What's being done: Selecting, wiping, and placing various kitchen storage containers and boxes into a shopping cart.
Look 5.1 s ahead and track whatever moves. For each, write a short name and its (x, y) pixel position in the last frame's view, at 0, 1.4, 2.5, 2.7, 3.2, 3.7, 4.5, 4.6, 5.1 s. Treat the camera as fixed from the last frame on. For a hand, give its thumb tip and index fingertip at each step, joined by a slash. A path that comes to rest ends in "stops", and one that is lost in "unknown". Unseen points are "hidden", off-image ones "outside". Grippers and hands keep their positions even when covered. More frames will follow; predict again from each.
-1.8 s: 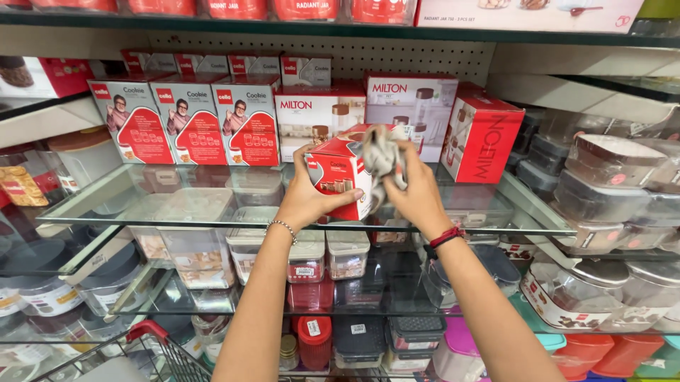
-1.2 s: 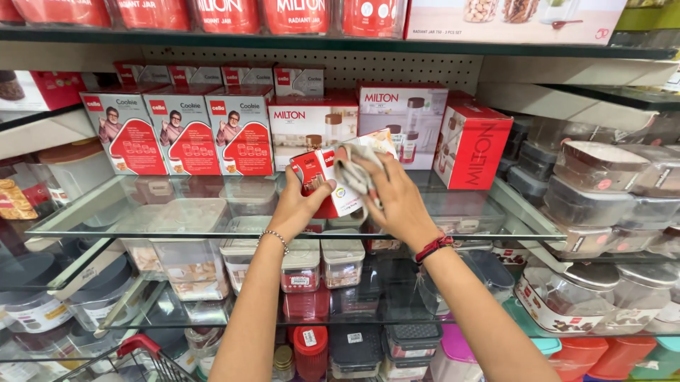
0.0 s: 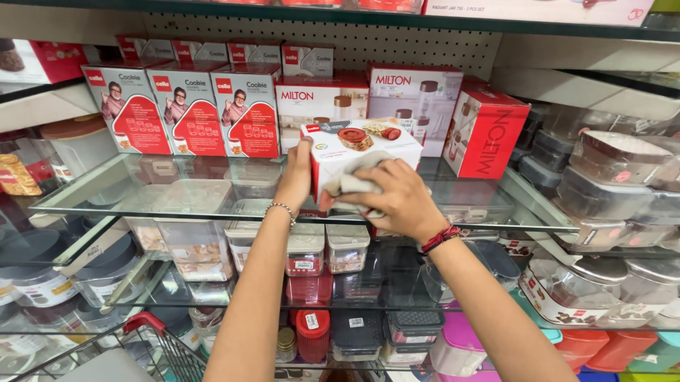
red and white Cello jar box: (359, 159) (329, 102) (329, 59) (333, 59) (322, 54) (323, 54) (321, 53) (325, 57) (322, 71)
crumpled off-white cloth: (356, 186) (377, 170) stops
left hand: (305, 138)/(309, 148) (296, 127)/(251, 82) (322, 86)/(289, 40) (324, 97)/(290, 40) (309, 97)/(304, 50) (302, 89)/(306, 57) (305, 85)/(270, 56) (312, 90)/(269, 61) (320, 97)/(256, 50)
right hand: (363, 209)/(343, 197) (371, 131)/(376, 111) (365, 76)/(378, 75) (372, 76)/(380, 74) (363, 85)/(366, 51) (361, 83)/(364, 50) (343, 102)/(372, 61) (352, 106)/(379, 69) (347, 111)/(385, 73)

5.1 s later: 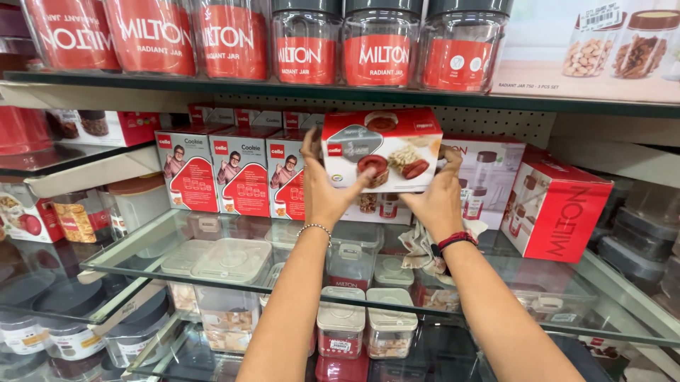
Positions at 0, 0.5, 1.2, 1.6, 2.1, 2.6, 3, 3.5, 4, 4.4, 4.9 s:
red and white Cello jar box: (381, 151) (370, 166) (161, 226) (162, 205) (179, 226) stops
crumpled off-white cloth: (428, 244) (428, 244) (428, 244) (428, 244) (428, 244) (428, 244) (428, 243) (395, 267) outside outside outside
left hand: (376, 174)/(316, 128) (357, 175)/(306, 136) (193, 230)/(116, 204) (199, 235)/(156, 202) (196, 238)/(164, 225) (254, 273)/(258, 260) (393, 258)/(386, 228) (377, 273)/(376, 254) outside outside outside
right hand: (399, 186)/(442, 150) (384, 197)/(429, 155) (221, 250)/(249, 177) (216, 234)/(246, 175) (227, 236)/(254, 211) (275, 263)/(272, 249) (423, 256)/(432, 233) (396, 282)/(398, 251) outside outside outside

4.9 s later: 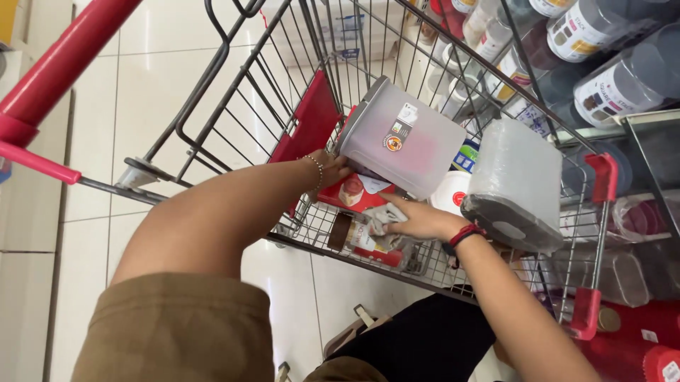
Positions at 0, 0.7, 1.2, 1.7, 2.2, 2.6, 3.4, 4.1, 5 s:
crumpled off-white cloth: (380, 221) (394, 219) outside hidden hidden hidden hidden hidden hidden
red and white Cello jar box: (356, 191) (368, 184) outside hidden outside outside outside outside outside
left hand: (311, 205)/(350, 167) (341, 198)/(378, 157) outside unknown
right hand: (387, 230)/(381, 191) (403, 224)/(398, 185) outside unknown

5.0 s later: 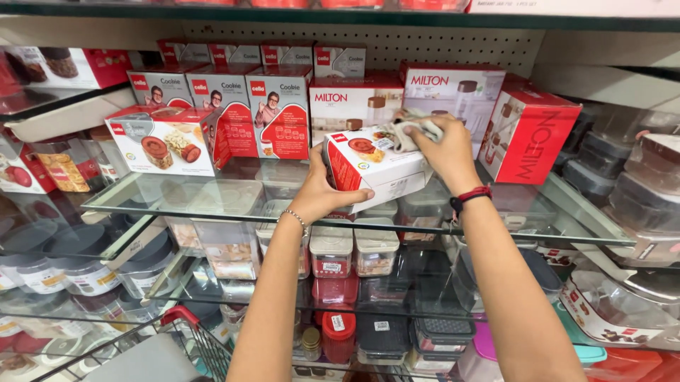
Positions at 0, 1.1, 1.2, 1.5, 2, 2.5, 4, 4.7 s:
crumpled off-white cloth: (414, 131) (421, 137) (417, 130) (344, 151) (425, 133) (434, 131) (417, 147) (425, 131)
red and white Cello jar box: (377, 167) (376, 170) (370, 171) (390, 154) (368, 163) (364, 148) (354, 170) (371, 169)
left hand: (370, 194)/(331, 142) (371, 188)/(333, 147) (358, 171)/(317, 141) (332, 160)/(325, 133) (331, 149)/(323, 144) (298, 139)/(326, 138) (321, 148)/(335, 132) (358, 191)/(311, 109)
right hand: (408, 133)/(414, 121) (424, 140)/(432, 132) (421, 140)/(431, 129) (353, 184)/(347, 165) (423, 141)/(439, 129) (433, 137)/(437, 125) (426, 136)/(426, 127) (442, 120)/(418, 138)

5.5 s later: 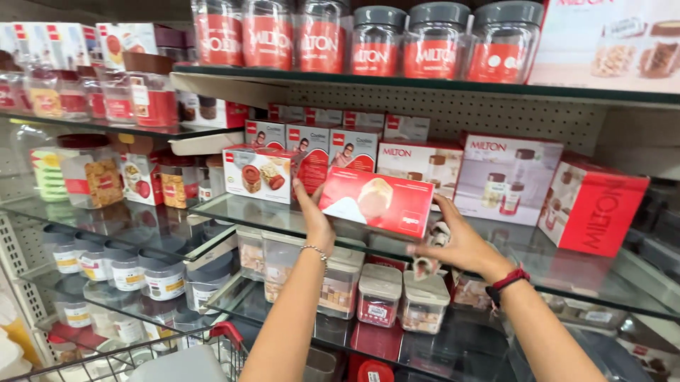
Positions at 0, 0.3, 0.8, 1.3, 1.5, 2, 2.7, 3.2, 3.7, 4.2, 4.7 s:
crumpled off-white cloth: (431, 249) (406, 237) (366, 230) (362, 222) (363, 224) (365, 228) (366, 226) (370, 225) (250, 327) outside (254, 363)
red and white Cello jar box: (376, 203) (368, 198) (339, 190) (337, 184) (337, 187) (338, 185) (340, 187) stops
translucent container with grey lid: (181, 368) (181, 368) (181, 368) (181, 368) (181, 368) (181, 368) (181, 368) (181, 368) (181, 368) outside outside
left hand: (296, 183)/(331, 180) (361, 189)/(315, 171) (337, 198)/(307, 175) (333, 197)/(316, 182) (328, 204)/(315, 182) (327, 210)/(319, 199) (330, 215)/(315, 184) (334, 217)/(326, 221) outside/(202, 366) outside outside
right hand: (413, 254)/(427, 192) (398, 209)/(409, 218) (364, 208)/(378, 206) (368, 203)/(380, 198) (370, 205)/(380, 200) (367, 208)/(370, 207) (367, 208)/(369, 203) (357, 233)/(369, 217) (251, 342)/(248, 313) outside/(236, 381) (235, 365)/(252, 341)

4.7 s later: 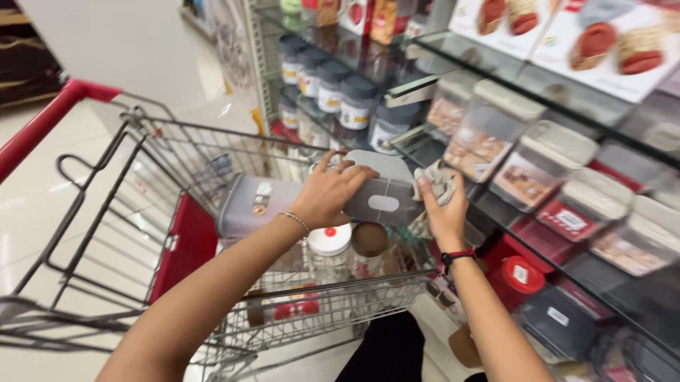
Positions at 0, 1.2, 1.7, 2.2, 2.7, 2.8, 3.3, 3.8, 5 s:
crumpled off-white cloth: (433, 187) outside outside outside outside outside (643, 324) (458, 311) (512, 315)
translucent container with grey lid: (380, 189) outside outside outside outside outside (566, 340) (528, 342) (513, 342)
left hand: (343, 217)/(373, 175) outside outside outside outside outside (511, 351)/(488, 300) (467, 343)/(459, 316) (482, 356)/(469, 320)
right hand: (420, 181)/(436, 170) outside outside outside outside outside (632, 318)/(672, 306) (456, 320)/(457, 301) (501, 314)/(514, 302)

